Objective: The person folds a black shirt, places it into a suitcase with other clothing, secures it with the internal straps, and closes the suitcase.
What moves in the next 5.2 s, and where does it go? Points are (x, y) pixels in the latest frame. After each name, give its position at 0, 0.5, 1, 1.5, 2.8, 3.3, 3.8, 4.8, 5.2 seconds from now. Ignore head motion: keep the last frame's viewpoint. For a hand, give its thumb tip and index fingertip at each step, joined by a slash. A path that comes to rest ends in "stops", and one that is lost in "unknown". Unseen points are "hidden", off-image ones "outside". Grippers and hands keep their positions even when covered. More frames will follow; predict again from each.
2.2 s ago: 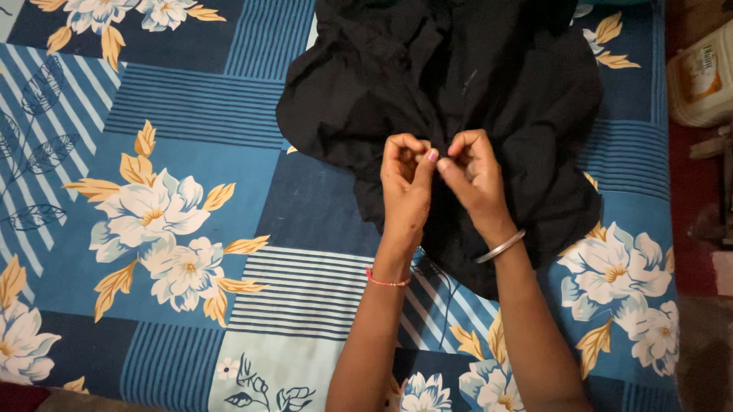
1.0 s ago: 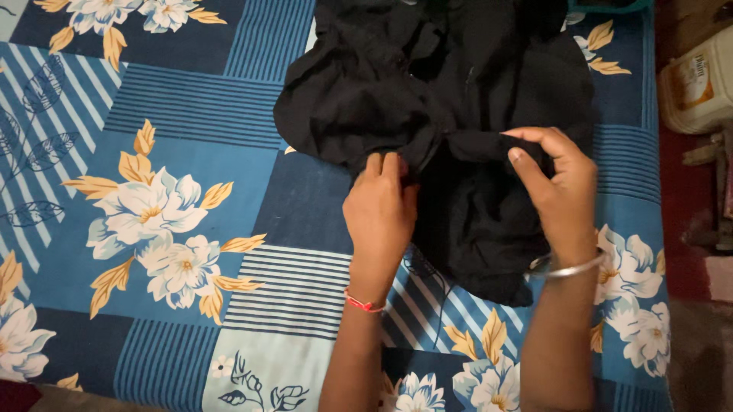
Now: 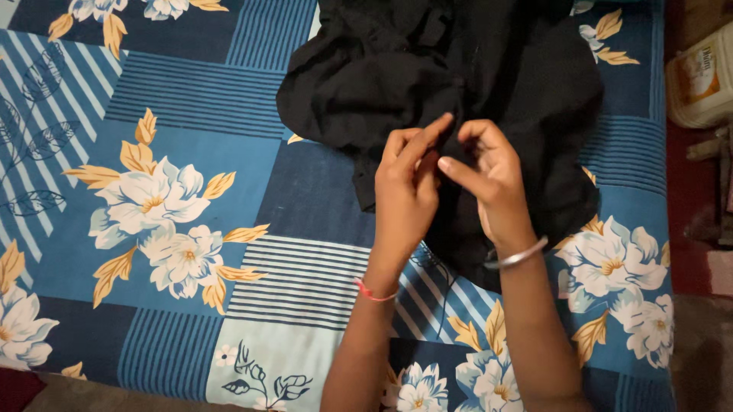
left hand: (431, 160)/(444, 121) (437, 145)/(429, 135) (433, 146)/(424, 142) (446, 156)/(443, 136) (453, 161)/(468, 142) (448, 161)/(461, 141) (454, 160)/(464, 147) (440, 150)/(443, 137) (437, 147)/(440, 140)
right hand: (442, 161)/(456, 138) (476, 136)/(488, 126) (453, 166)/(460, 140) (461, 157)/(462, 137) (476, 153)/(480, 132) (477, 155)/(491, 135) (478, 157)/(492, 139) (449, 150)/(466, 138) (455, 151)/(469, 140)

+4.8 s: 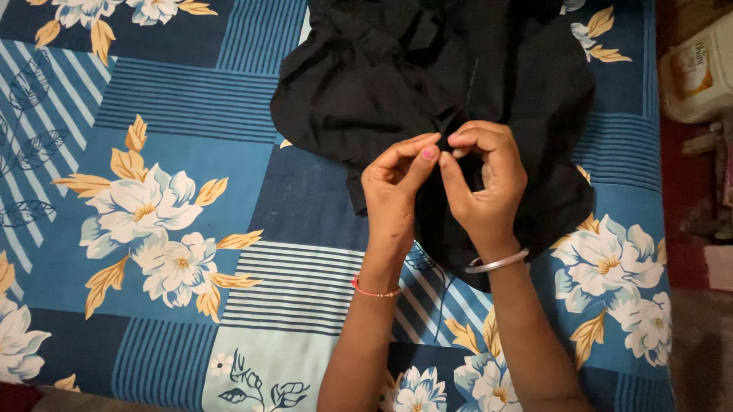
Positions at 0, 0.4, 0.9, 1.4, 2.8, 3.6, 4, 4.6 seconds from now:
left hand: (431, 152)/(434, 138) (429, 149)/(431, 142) (442, 156)/(437, 136) (441, 157)/(443, 145) (452, 160)/(453, 157) (438, 150)/(455, 155) (442, 153)/(446, 158) (507, 184)/(488, 180)
right hand: (440, 152)/(457, 139) (446, 152)/(460, 142) (453, 148)/(457, 134) (464, 147)/(466, 136) (474, 158)/(494, 140) (468, 159)/(458, 140) (461, 158)/(469, 139) (594, 164)/(582, 163)

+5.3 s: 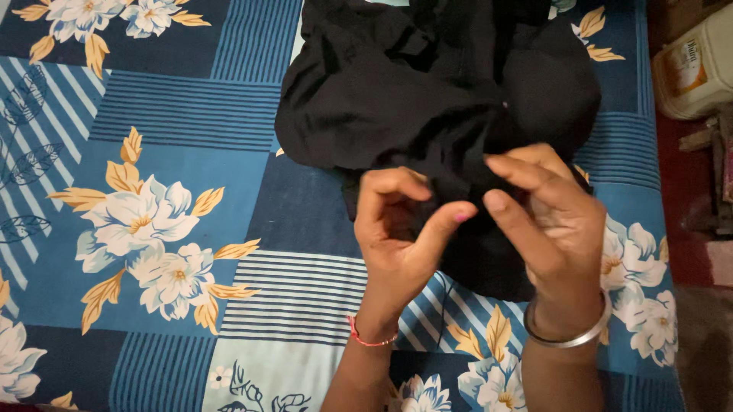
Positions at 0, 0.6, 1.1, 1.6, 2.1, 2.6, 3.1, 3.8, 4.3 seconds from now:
left hand: (467, 206)/(423, 191) (441, 193)/(408, 192) (451, 175)/(445, 161) (461, 185)/(457, 162) (456, 185)/(461, 164) (461, 183)/(458, 174) (442, 174)/(436, 167) (449, 171)/(446, 165) (439, 170)/(436, 164)
right hand: (496, 204)/(499, 166) (497, 193)/(517, 159) (473, 195)/(494, 162) (479, 179)/(507, 162) (490, 172)/(515, 156) (489, 173)/(516, 155) (459, 182)/(485, 175) (467, 170)/(505, 176) (456, 164)/(483, 165)

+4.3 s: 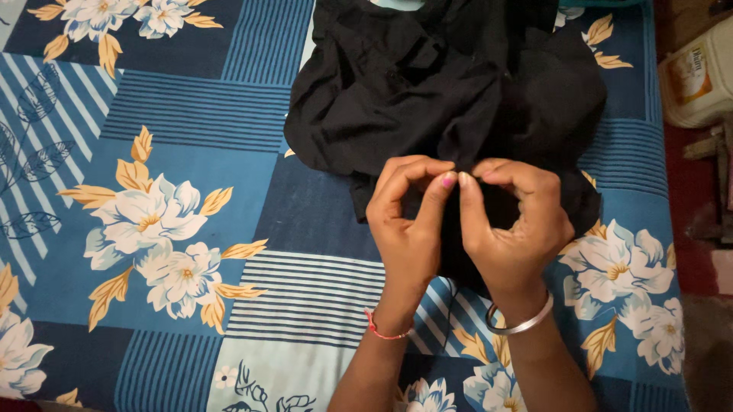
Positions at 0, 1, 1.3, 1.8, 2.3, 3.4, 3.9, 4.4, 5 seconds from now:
black button-up shirt: (451, 124) (455, 126) (453, 127) (451, 128) (451, 129) (460, 129) (465, 130) (454, 136) (493, 202)
left hand: (449, 174)/(445, 168) (443, 180)/(451, 164) (438, 168)/(439, 165) (457, 169)/(456, 169) (467, 184)/(473, 182) (436, 172)/(444, 176) (380, 167)/(369, 120) (421, 193)/(402, 136) (447, 165)/(419, 129)
right hand: (465, 169)/(493, 170) (457, 173)/(485, 161) (449, 178)/(471, 164) (469, 177)/(501, 176) (492, 180)/(523, 170) (519, 176)/(544, 148) (644, 165)/(646, 129) (492, 181)/(488, 179) (581, 165)/(560, 151)

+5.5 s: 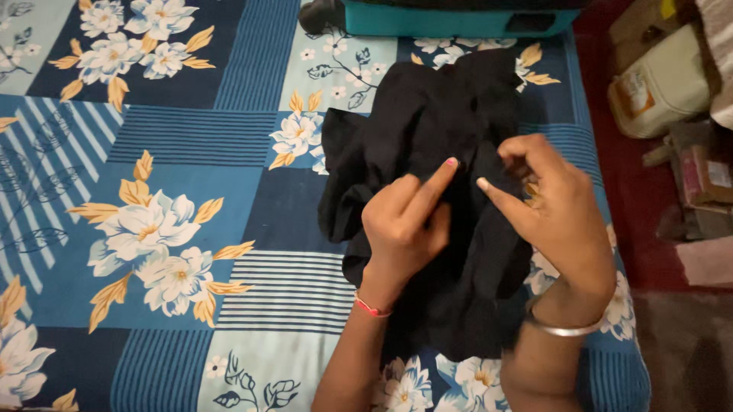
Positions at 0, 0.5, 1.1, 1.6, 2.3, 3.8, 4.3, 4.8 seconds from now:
left hand: (434, 196)/(453, 157) (438, 172)/(437, 171) (442, 179)/(428, 171) (453, 187)/(448, 181) (463, 183)/(459, 181) (449, 182)/(450, 180) (456, 191)/(454, 177) (444, 176)/(443, 177)
right hand: (487, 183)/(508, 154) (496, 172)/(515, 150) (489, 221)/(494, 205) (519, 199)/(521, 194) (474, 186)/(476, 168) (475, 196)/(469, 185) (452, 190)/(466, 183) (444, 197)/(460, 178)

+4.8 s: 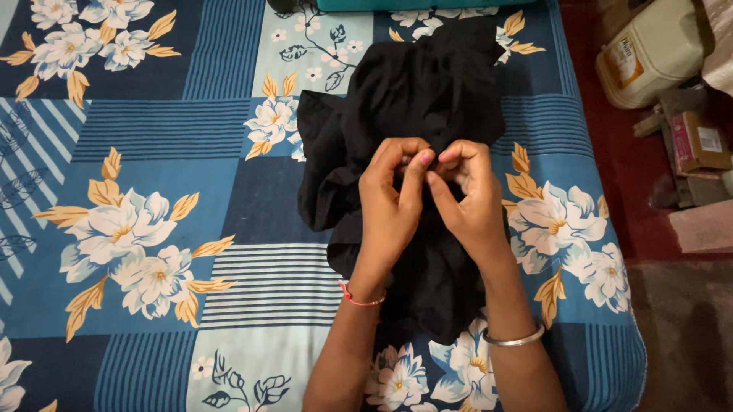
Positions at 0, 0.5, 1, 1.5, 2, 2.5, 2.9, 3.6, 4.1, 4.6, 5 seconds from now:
left hand: (426, 154)/(425, 155) (429, 154)/(429, 156) (436, 161)/(420, 147) (447, 168)/(429, 141) (437, 165)/(424, 146) (435, 183)/(423, 169) (450, 186)/(440, 164) (455, 184)/(466, 162) (454, 179)/(449, 171) (455, 181)/(461, 167) (452, 170)/(451, 168)
right hand: (428, 177)/(444, 155) (429, 178)/(448, 159) (448, 182)/(459, 163) (473, 180)/(475, 154) (481, 173)/(510, 125) (504, 162)/(515, 140) (490, 206)/(529, 129) (471, 177)/(507, 158) (483, 179)/(512, 164) (464, 184)/(490, 162) (452, 183)/(477, 163)

